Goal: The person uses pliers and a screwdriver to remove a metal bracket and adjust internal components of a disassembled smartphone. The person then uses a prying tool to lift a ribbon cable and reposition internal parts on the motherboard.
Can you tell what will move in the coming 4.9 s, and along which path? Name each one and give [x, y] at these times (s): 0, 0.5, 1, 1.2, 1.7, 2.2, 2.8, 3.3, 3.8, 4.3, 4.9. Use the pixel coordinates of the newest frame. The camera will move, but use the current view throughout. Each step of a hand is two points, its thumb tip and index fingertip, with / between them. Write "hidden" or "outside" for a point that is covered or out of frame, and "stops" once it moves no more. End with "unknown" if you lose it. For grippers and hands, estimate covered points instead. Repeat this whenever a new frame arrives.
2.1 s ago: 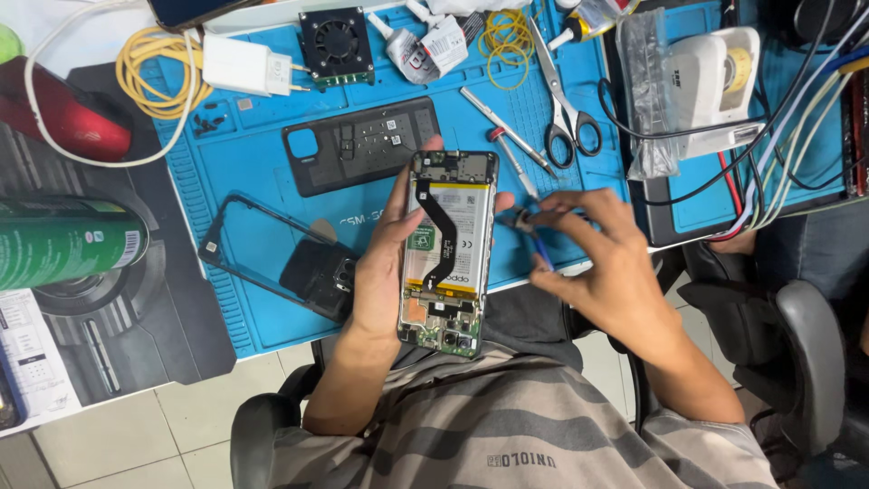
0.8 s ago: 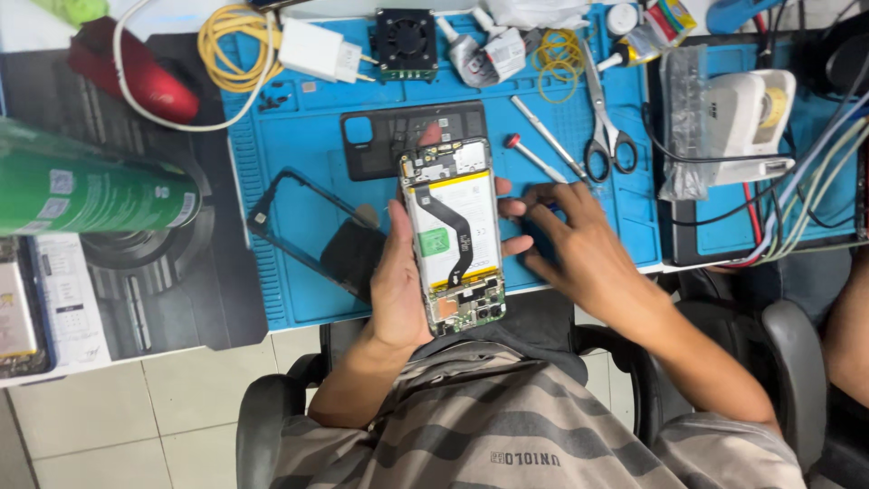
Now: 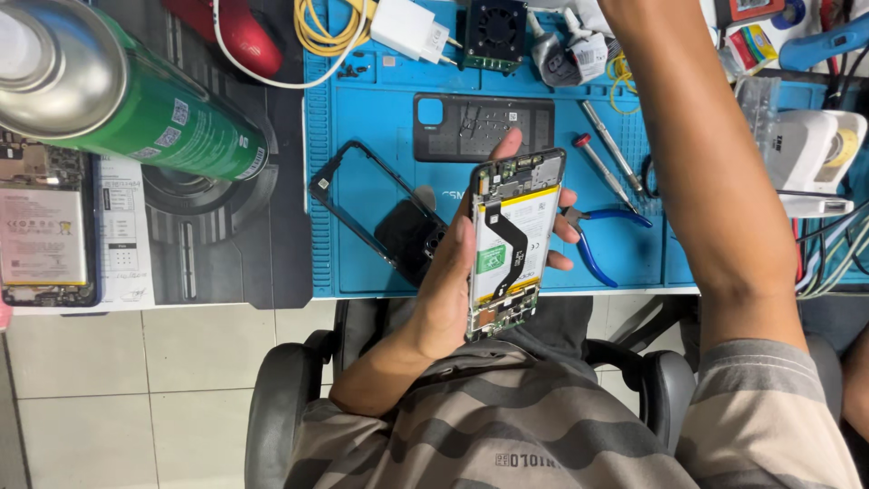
disassembled smartphone: [515, 244] [547, 218] [580, 237] [583, 242] [583, 248] [568, 268] [522, 317] [549, 300] [557, 300] [556, 300] [560, 254]
curved metal tweezers: hidden [659, 216] [595, 222] [594, 224] [595, 228] [600, 227] [614, 261] [609, 259] [610, 265] [611, 265] [623, 256]
left hand: [455, 224]/[510, 142] [513, 232]/[536, 152] [554, 237]/[580, 170] [556, 239]/[584, 175] [558, 241]/[586, 180] [551, 241]/[592, 198] [540, 299]/[561, 269] [549, 292]/[564, 252] [555, 297]/[564, 249] [551, 298]/[562, 251] [544, 283]/[547, 232]

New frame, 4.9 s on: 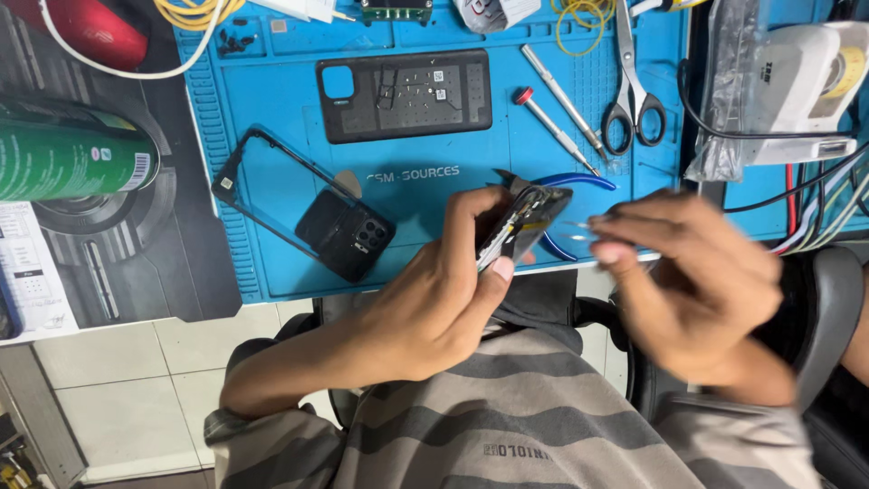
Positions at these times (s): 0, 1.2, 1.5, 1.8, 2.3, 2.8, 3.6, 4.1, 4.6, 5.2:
disassembled smartphone: [523, 231] [549, 227] [547, 225] [542, 225] [547, 253] [544, 272] stops
curved metal tweezers: [591, 231] [554, 247] [549, 244] [549, 243] [583, 242] [576, 244] [565, 239] [571, 242] stops
left hand: [507, 265]/[507, 205] [533, 269]/[518, 211] [533, 267]/[517, 209] [529, 267]/[515, 204] [532, 279]/[528, 213] [528, 289]/[540, 224] [527, 283]/[535, 219] [523, 286]/[536, 221] [526, 285]/[540, 224] [526, 290]/[538, 230]
right hand: [594, 220]/[606, 204] [557, 259]/[566, 248] [554, 255]/[563, 245] [550, 249]/[569, 239] [574, 239]/[604, 221] [580, 255]/[595, 228] [578, 254]/[590, 224] [568, 246]/[596, 226] [574, 252]/[589, 226] [584, 258]/[589, 223]

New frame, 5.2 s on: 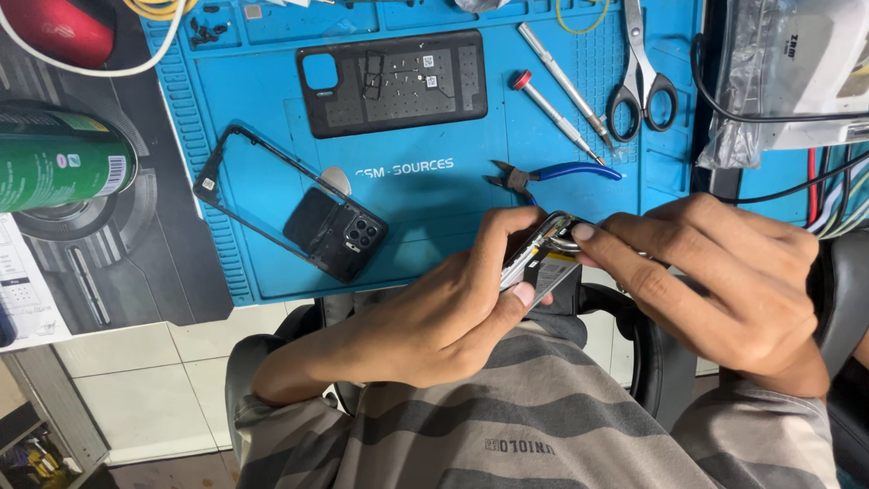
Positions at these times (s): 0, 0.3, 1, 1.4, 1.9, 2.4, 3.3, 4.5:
disassembled smartphone: [543, 265] [545, 269] [540, 265] [540, 274] [548, 268] [545, 266] [547, 240] [547, 239]
curved metal tweezers: [568, 244] [578, 247] [562, 238] [565, 243] [589, 251] [602, 254] [575, 233] [571, 238]
left hand: [525, 290]/[538, 225] [525, 295]/[541, 229] [525, 285]/[532, 211] [525, 287]/[532, 212] [530, 293]/[546, 221] [526, 291]/[547, 221] [533, 280]/[531, 207] [532, 280]/[531, 202]
right hand: [586, 258]/[591, 221] [601, 262]/[593, 223] [608, 245]/[576, 217] [603, 248]/[583, 225] [599, 248]/[607, 234] [586, 262]/[600, 236] [578, 230]/[597, 212] [580, 247]/[591, 228]

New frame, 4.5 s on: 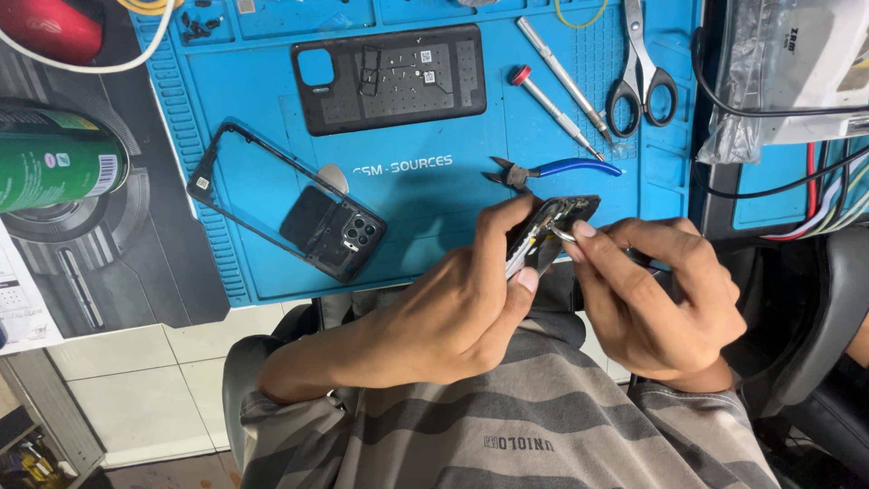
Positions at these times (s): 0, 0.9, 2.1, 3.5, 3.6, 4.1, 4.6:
disassembled smartphone: [546, 238] [532, 234] [555, 240] [554, 241] [557, 243] [560, 247] [561, 249]
curved metal tweezers: [570, 236] [777, 106] [721, 350] [795, 435] [796, 439] [774, 411] [777, 410]
red-capped precision screwdriver: [558, 114] [811, 91] [727, 273] [691, 310] [698, 314] [710, 318] [711, 322]
left hand: [531, 279]/[530, 200] [517, 257]/[522, 174] [534, 277]/[542, 184] [531, 281]/[542, 188] [534, 284]/[548, 189] [541, 291]/[553, 193] [542, 289]/[552, 197]
right hand: [579, 245]/[590, 226] [724, 103]/[769, 79] [686, 277]/[677, 231] [751, 347]/[827, 413] [761, 342]/[808, 405] [791, 318]/[805, 396] [779, 322]/[795, 398]

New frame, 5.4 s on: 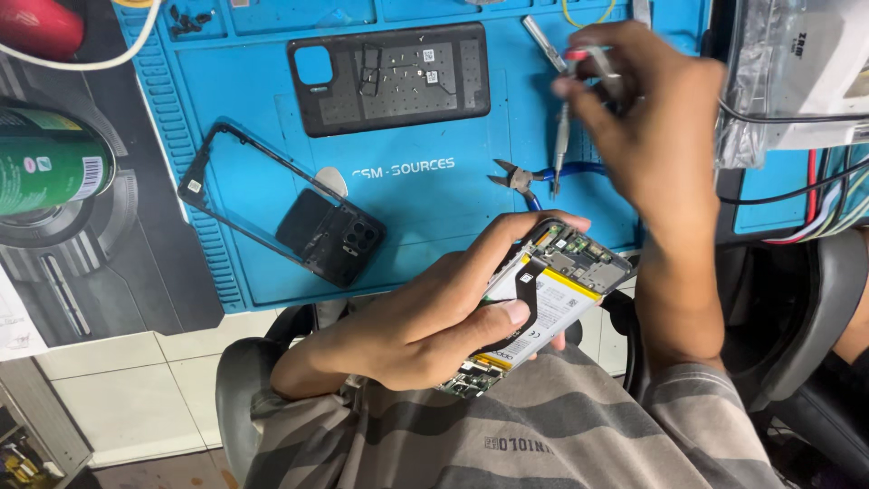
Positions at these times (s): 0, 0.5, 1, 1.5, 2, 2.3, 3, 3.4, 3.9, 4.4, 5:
disassembled smartphone: [536, 306] [533, 248] [537, 222] [538, 228] [547, 240] [537, 318] [483, 465] outside [463, 395] [568, 120] [699, 5]
curved metal tweezers: [618, 84] [646, 88] [569, 232] [564, 238] [569, 218] [539, 250] [441, 314] [444, 342] [426, 256] [628, 118] [739, 52]
red-capped precision screwdriver: [563, 125] outside stops
left hand: [524, 304]/[569, 226] [515, 263]/[537, 175] [522, 256]/[524, 172] [523, 265]/[525, 180] [538, 275]/[533, 182] [526, 322]/[491, 222] [484, 469]/[429, 364] outside/[455, 401] [465, 403]/[386, 332] [571, 166]/[527, 62] [670, 84]/outside
right hand: [573, 85]/[592, 48] [601, 97]/[623, 28] [562, 225]/[588, 206] [553, 234]/[577, 220] [569, 218]/[597, 205] [564, 229]/[571, 231] [497, 251]/[436, 318] [469, 260]/[433, 359] [432, 235]/[392, 284] [610, 112]/[640, 77] [707, 55]/[750, 19]

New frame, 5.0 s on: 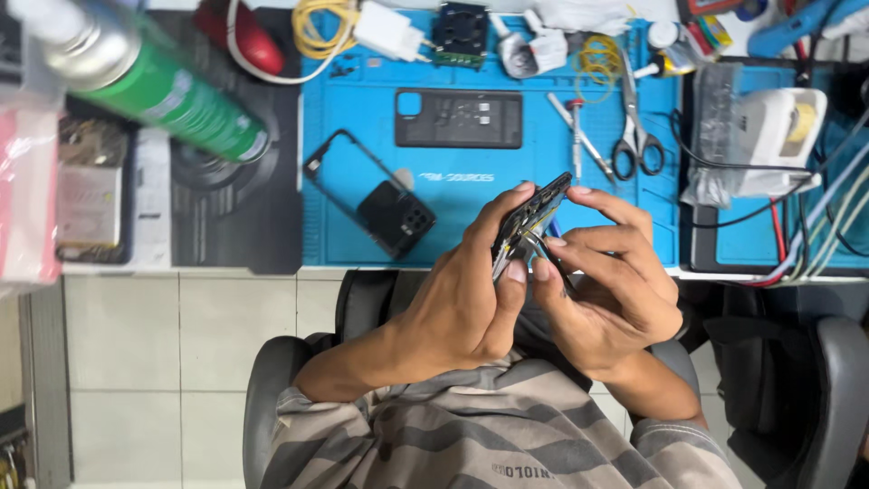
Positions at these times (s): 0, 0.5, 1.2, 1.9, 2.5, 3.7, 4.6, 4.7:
disassembled smartphone: [530, 224] [585, 223] [582, 213] [589, 208] [594, 205] [579, 227] [562, 263] [557, 268]
curved metal tweezers: [550, 258] [584, 260] [569, 299] [571, 310] [564, 292] [575, 252] [593, 240] [591, 241]
left hand: [517, 267]/[507, 194] [564, 265]/[576, 190] [556, 258]/[579, 184] [571, 253]/[581, 185] [567, 253]/[584, 182] [556, 261]/[577, 191] [542, 272]/[588, 212] [536, 276]/[582, 216]
right hand: [531, 255]/[555, 240] [577, 268]/[594, 260] [566, 277]/[576, 269] [572, 281]/[575, 271] [564, 269]/[579, 263] [569, 258]/[599, 243] [616, 257]/[623, 225] [632, 268]/[620, 225]

